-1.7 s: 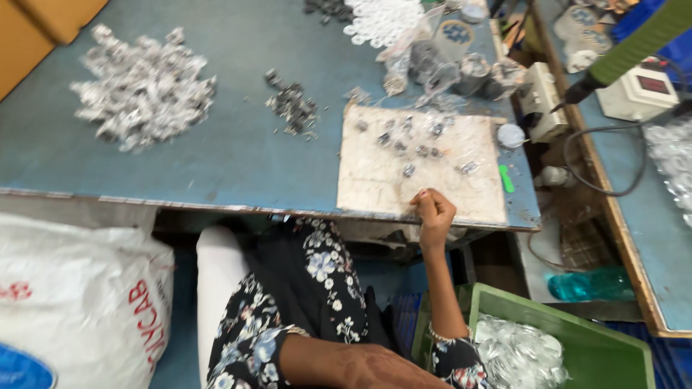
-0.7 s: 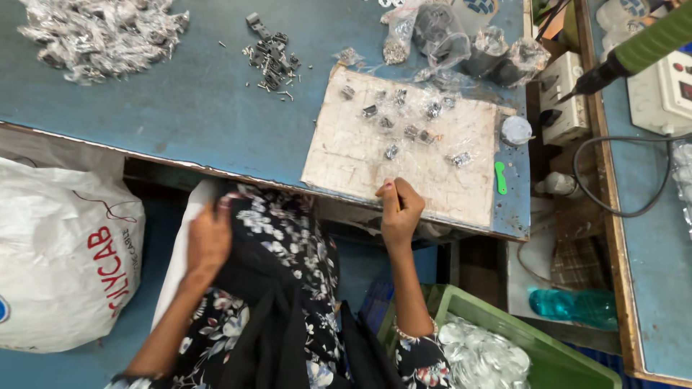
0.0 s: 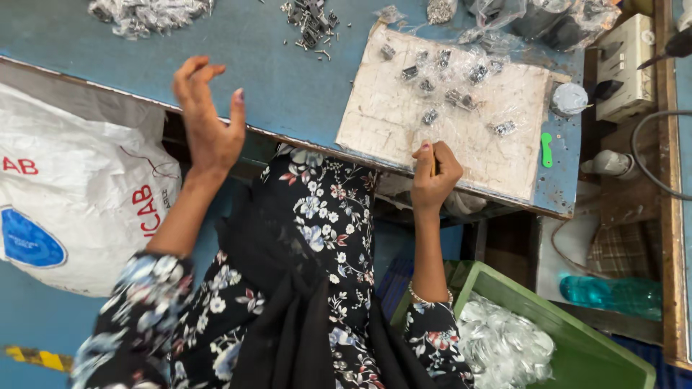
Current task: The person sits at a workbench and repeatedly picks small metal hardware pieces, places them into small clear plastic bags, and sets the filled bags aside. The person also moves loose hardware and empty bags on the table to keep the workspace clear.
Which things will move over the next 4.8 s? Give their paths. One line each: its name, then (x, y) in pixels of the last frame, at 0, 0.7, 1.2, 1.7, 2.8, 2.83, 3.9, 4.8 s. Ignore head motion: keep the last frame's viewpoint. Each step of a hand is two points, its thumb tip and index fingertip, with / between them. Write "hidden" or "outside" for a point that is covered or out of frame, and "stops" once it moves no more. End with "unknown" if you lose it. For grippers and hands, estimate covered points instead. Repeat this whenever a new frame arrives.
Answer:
round golden biscuit: (435, 168) (351, 182) (311, 189) stops
small clear hardware packet: (387, 52) (387, 52) (387, 52) (387, 52) (321, 46) (320, 45) (316, 41) (329, 41)
left hand: (243, 95)/(224, 72) (253, 93)/(248, 67) (245, 75)/(239, 52) (254, 43)/(242, 9) (292, 19)/(295, 10) (292, 17)/(294, 8) (276, 2)/(277, 12) (298, 18)/outside
right hand: (428, 143)/(418, 159) (306, 180)/(316, 189) (341, 179)/(355, 172) (368, 109)/(376, 100) (305, 19)/(305, 11) (304, 19)/(305, 11) (315, 7)/(316, 8) (330, 15)/(333, 15)

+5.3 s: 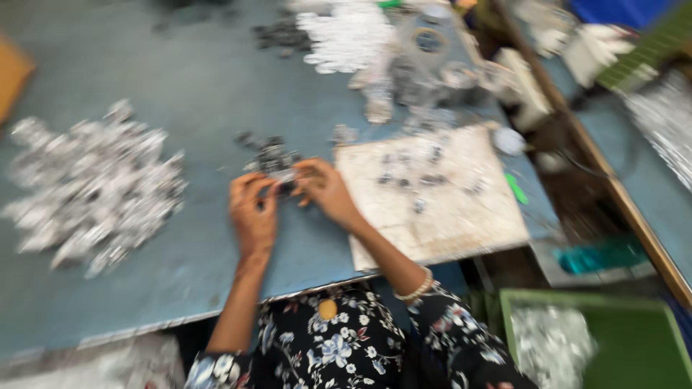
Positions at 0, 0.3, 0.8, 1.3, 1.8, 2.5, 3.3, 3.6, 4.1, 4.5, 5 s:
small clear hardware packet: (386, 178) (386, 178) (386, 178) (378, 169) (369, 160) (290, 126) (278, 144) (275, 150) (274, 156) (272, 150) (268, 153)
left hand: (275, 187)/(272, 183) (280, 185)/(274, 172) (301, 210)/(289, 192) (262, 218)/(266, 202) (296, 192)/(296, 181) (294, 131)/(283, 131) (286, 130)/(283, 128) (276, 138)/(274, 137) (275, 137)/(275, 140) (279, 131)/(275, 127) (272, 132)/(268, 132)
right hand: (300, 179)/(296, 168) (305, 170)/(301, 163) (294, 215)/(286, 206) (379, 194)/(387, 165) (391, 172)/(392, 168) (307, 127)/(307, 127) (295, 128)/(292, 123) (292, 133)/(290, 125) (288, 136)/(285, 128) (286, 130)/(287, 125) (282, 132)/(283, 124)

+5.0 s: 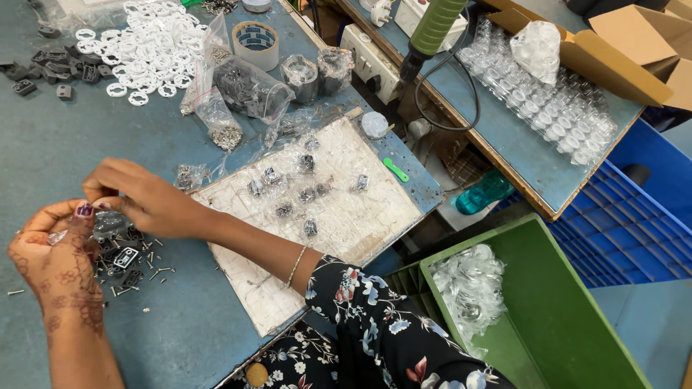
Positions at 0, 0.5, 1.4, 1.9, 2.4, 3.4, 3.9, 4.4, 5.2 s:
small clear hardware packet: (107, 223) (104, 224) (102, 214) (107, 209) (99, 228) (104, 240) (91, 242) (91, 223) (101, 226)
left hand: (89, 205)/(85, 207) (84, 214)/(83, 214) (87, 199)/(86, 196) (88, 198)/(87, 194) (87, 203)/(89, 201) (54, 238)/(62, 235) (63, 239)/(66, 230) (65, 218)/(68, 228) (81, 226)/(74, 222)
right hand: (100, 206)/(96, 196) (101, 213)/(81, 200) (98, 196)/(94, 183) (100, 194)/(101, 188) (83, 219)/(76, 215) (120, 217)/(113, 218) (99, 233)/(78, 232) (99, 222)/(107, 220) (101, 222)/(104, 219)

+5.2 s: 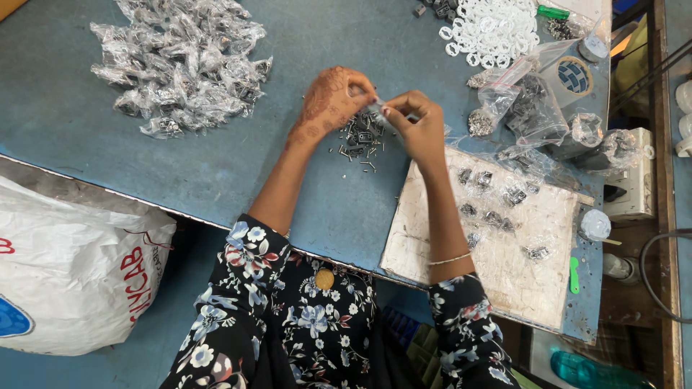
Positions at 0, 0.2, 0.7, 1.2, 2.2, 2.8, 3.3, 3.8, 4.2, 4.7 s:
small clear hardware packet: (381, 109) (384, 108) (388, 94) (382, 99) hidden hidden hidden hidden hidden hidden
crumpled clear hardware packet: hidden hidden hidden hidden (430, 127) (418, 102) (401, 114) (405, 114) (399, 116) (401, 119)
left hand: (374, 99)/(372, 94) (378, 100)/(375, 94) (375, 93)/(369, 85) (370, 87)/(368, 86) (368, 49)/(361, 86) (402, 101)/(400, 94) (400, 99)/(397, 101) (402, 109)/(399, 104) (397, 100)/(393, 97) (402, 110)/(397, 102)
right hand: (385, 108)/(386, 108) (388, 106)/(390, 106) (399, 96)/(400, 95) (392, 99)/(391, 104) (428, 120)/(444, 114) (425, 104)/(422, 107) (414, 104)/(411, 100) (415, 99)/(415, 97) (410, 105)/(410, 99) (411, 102)/(409, 102)

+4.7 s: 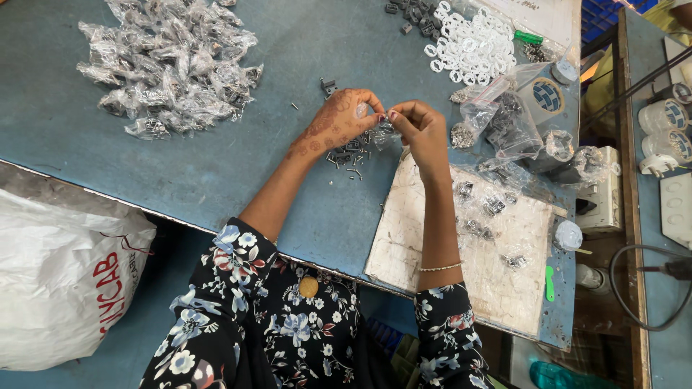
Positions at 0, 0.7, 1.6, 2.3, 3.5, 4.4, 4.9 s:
crumpled clear hardware packet: (382, 129) (381, 125) (382, 125) (384, 129) (384, 120) (380, 123) (367, 110)
left hand: (383, 120)/(379, 113) (378, 121)/(375, 116) (380, 120)/(374, 111) (380, 123)/(373, 112) (384, 113)/(381, 112) (378, 110)/(378, 105) (356, 92)/(353, 93)

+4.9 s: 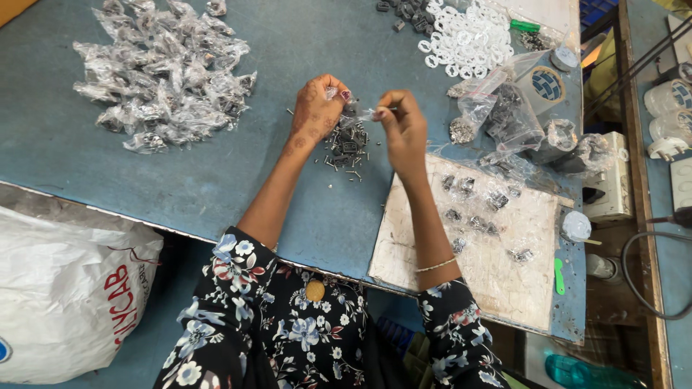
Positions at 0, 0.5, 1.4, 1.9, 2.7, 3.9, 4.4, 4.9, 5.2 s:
crumpled clear hardware packet: (360, 112) (348, 114) (367, 122) (317, 109) hidden hidden hidden hidden hidden
small clear hardware packet: (448, 183) (448, 183) (448, 183) (448, 183) hidden (346, 229) stops
left hand: (348, 95)/(346, 96) (336, 104)/(338, 107) (373, 105)/(365, 109) (322, 95)/(337, 87) (333, 222)/(308, 241) (348, 229)/(350, 219) (349, 226)/(349, 220) stops
right hand: (378, 108)/(379, 107) (363, 125)/(373, 108) (372, 117)/(372, 115) (387, 111)/(387, 108) (455, 209)/(460, 194) (363, 226)/(363, 221) (360, 225)/(361, 220) (358, 227)/(362, 222) (358, 228)/(363, 227)

